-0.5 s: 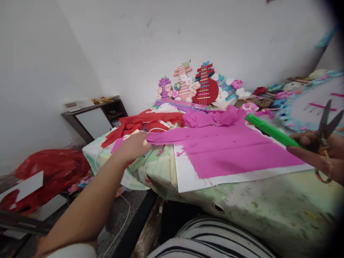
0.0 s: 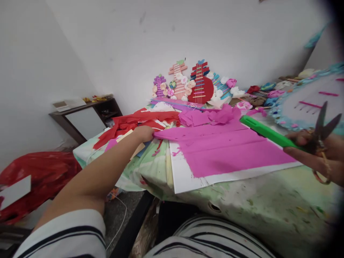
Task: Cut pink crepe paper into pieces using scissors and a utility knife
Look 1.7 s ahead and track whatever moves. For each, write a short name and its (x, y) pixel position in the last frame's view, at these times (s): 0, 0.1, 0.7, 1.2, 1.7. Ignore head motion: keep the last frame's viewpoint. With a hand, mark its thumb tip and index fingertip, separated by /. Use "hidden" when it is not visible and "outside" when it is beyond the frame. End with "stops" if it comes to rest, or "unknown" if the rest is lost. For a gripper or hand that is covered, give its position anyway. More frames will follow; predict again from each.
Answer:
flat pink crepe paper sheet: (223, 148) (223, 147) (210, 149) (207, 158) (213, 162)
green utility knife: hidden hidden (228, 141) (219, 158) (231, 154)
gold-handled scissors: hidden hidden (248, 149) (238, 162) (252, 157)
left hand: (153, 139)/(152, 139) (152, 136)/(151, 134) (143, 125)/(148, 119) (142, 139)/(146, 129) (190, 201)/(184, 173)

